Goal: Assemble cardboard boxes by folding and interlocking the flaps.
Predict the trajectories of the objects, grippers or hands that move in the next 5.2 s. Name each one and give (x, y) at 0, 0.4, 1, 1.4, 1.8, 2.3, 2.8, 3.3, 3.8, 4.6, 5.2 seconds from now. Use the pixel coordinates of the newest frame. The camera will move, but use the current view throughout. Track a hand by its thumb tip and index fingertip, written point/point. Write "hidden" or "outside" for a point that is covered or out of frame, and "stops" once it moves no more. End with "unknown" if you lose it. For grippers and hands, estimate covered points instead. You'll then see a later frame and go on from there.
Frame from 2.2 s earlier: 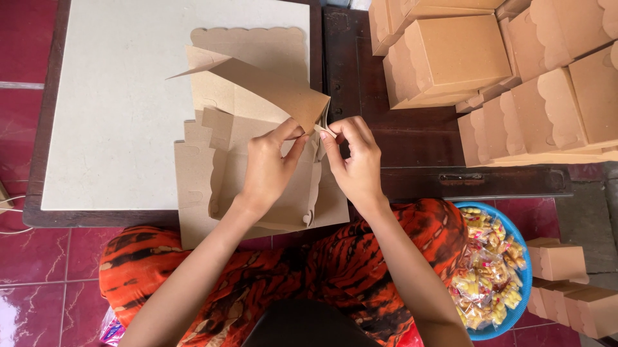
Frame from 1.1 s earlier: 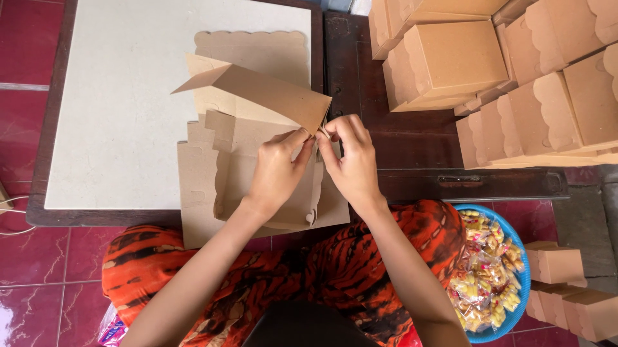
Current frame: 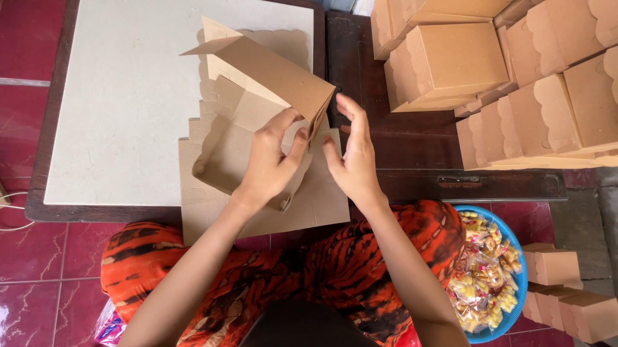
brown cardboard box with scalloped lid: (261, 120) (272, 159) (271, 156) (266, 161) (267, 163) (266, 165) (265, 162) (263, 155) (266, 153) (273, 154) (277, 157)
left hand: (298, 132)/(310, 118) (314, 149)/(323, 136) (299, 137)/(294, 131) (319, 157)/(309, 131) (318, 156)/(301, 142) (313, 146)/(296, 143) (260, 128)/(277, 128) (294, 123)/(306, 135) (297, 137)/(302, 130) (300, 133)/(299, 138) (311, 136)/(306, 137)
right hand: (330, 140)/(340, 97) (326, 148)/(348, 93) (330, 140)/(331, 92) (320, 148)/(322, 100) (333, 149)/(326, 102) (322, 157)/(325, 104) (311, 157)/(313, 105) (308, 155)/(312, 97) (312, 154)/(334, 99) (324, 147)/(338, 98) (323, 147)/(339, 102)

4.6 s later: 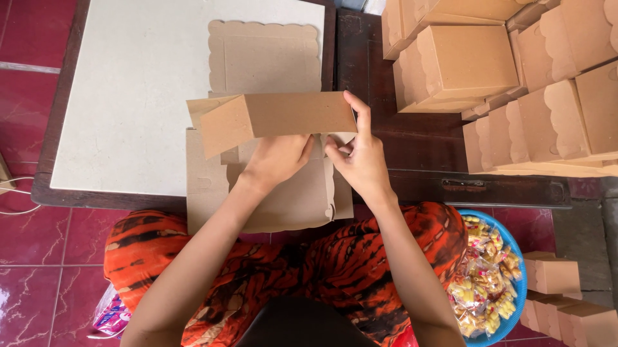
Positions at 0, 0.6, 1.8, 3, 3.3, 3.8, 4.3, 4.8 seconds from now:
brown cardboard box with scalloped lid: (280, 149) (284, 152) (282, 152) (284, 144) (265, 102) (287, 97) (314, 102) (283, 93)
left hand: (307, 129)/(307, 134) (318, 132)/(314, 133) (306, 135)/(306, 135) (295, 97)/(306, 124) (212, 63)/(241, 78) (253, 75)/(255, 57) (281, 100)/(298, 102) (296, 124)/(311, 115)
right hand: (331, 144)/(348, 96) (330, 144)/(349, 99) (338, 136)/(349, 99) (336, 143)/(352, 89) (348, 127)/(389, 86) (359, 122)/(397, 81) (382, 120)/(417, 78) (316, 152)/(377, 85)

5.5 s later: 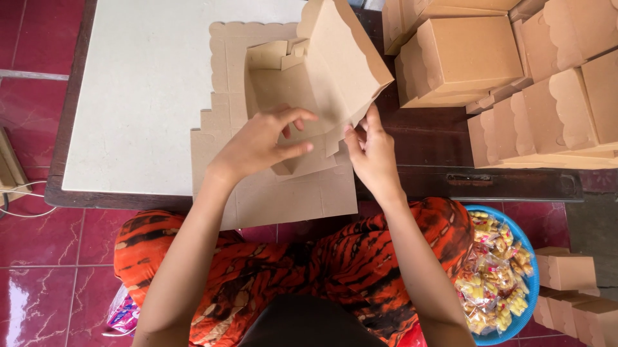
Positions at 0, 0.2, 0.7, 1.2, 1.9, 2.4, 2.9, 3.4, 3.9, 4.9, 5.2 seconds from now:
brown cardboard box with scalloped lid: (309, 96) (314, 97) (309, 94) (297, 91) (274, 72) (272, 70) (271, 71) stops
left hand: (311, 147)/(315, 120) (295, 174)/(307, 127) (301, 179)/(297, 146) (281, 129)/(269, 137) (290, 104)/(285, 114) (301, 112)/(297, 117) (303, 120)/(302, 122) (302, 126)/(300, 122) (306, 137)/(302, 144) (300, 126)/(294, 138) (300, 127)/(296, 137)
right hand: (347, 128)/(368, 95) (359, 128)/(375, 99) (364, 126)/(367, 113) (336, 145)/(347, 117) (320, 143)/(339, 107) (320, 144)/(327, 107) (320, 150)/(315, 116) (321, 148)/(327, 106) (325, 145)/(315, 114) (321, 148)/(311, 117) (323, 147)/(321, 105)

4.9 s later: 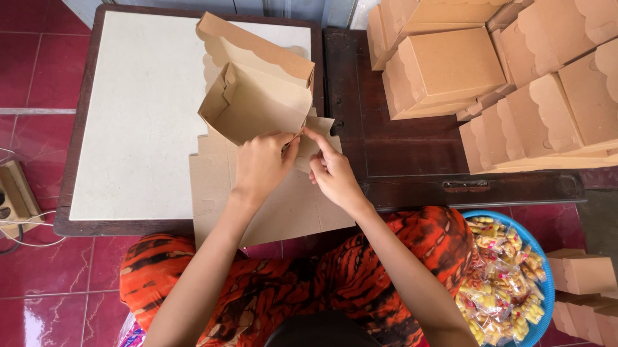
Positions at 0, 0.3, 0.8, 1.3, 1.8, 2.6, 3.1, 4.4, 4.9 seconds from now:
left hand: (293, 140)/(289, 152) (293, 141)/(291, 150) (286, 134)/(282, 143) (294, 145)/(288, 125) (290, 132)/(286, 136) (295, 141)/(294, 145) (278, 164)/(291, 153) (292, 151)/(291, 151) (293, 150)/(292, 150)
right hand: (315, 160)/(304, 131) (317, 159)/(312, 118) (311, 159)/(295, 141) (304, 163)/(305, 135) (305, 156)/(321, 136) (292, 162)/(297, 164) (296, 158)/(300, 162) (294, 155)/(302, 161) (297, 153)/(305, 159)

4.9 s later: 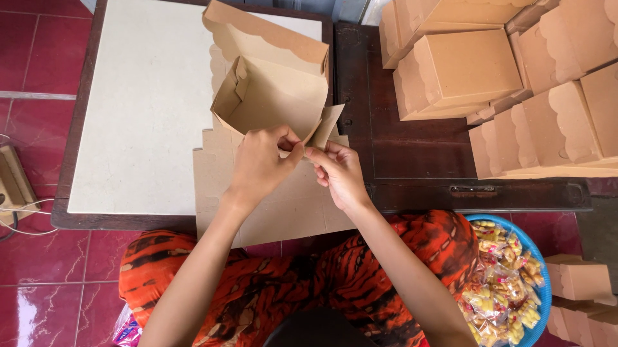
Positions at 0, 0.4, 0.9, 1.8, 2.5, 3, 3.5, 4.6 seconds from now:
brown cardboard box with scalloped lid: (274, 85) (275, 83) (269, 87) (269, 87) (271, 88) (272, 93) (269, 97) (281, 98)
left hand: (300, 148)/(299, 148) (300, 146)/(301, 144) (299, 144)/(301, 141) (303, 143)/(305, 142) (300, 142)/(299, 143) (303, 142)/(303, 144) (294, 159)/(307, 141) (298, 164)/(312, 145)
right hand: (304, 151)/(312, 157) (305, 149)/(312, 156) (308, 143)/(312, 153) (309, 144)/(311, 151) (308, 144)/(310, 152) (309, 144)/(309, 154) (310, 145)/(311, 153) (314, 159)/(314, 183)

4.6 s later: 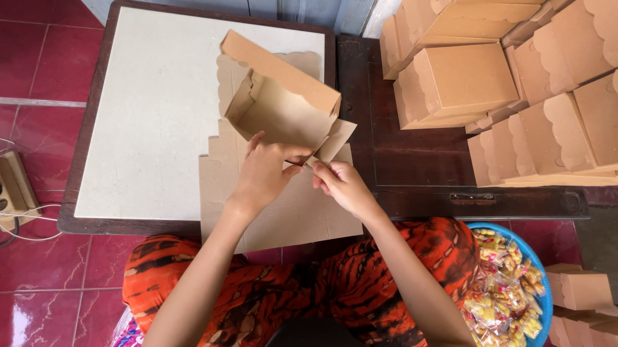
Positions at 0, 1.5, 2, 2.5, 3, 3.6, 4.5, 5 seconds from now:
brown cardboard box with scalloped lid: (284, 106) (299, 113) (286, 110) (294, 102) (296, 102) (282, 98) (271, 100) (272, 100)
left hand: (300, 170)/(314, 151) (305, 194)/(306, 180) (278, 175)/(288, 165) (307, 161)/(305, 164) (310, 156)/(311, 149) (314, 147)/(312, 146) (297, 146)/(297, 142) (297, 153)/(297, 151)
right hand: (315, 165)/(316, 188) (302, 167)/(310, 195) (323, 158)/(333, 186) (319, 160)/(327, 171) (320, 154)/(322, 168) (314, 161)/(312, 170) stops

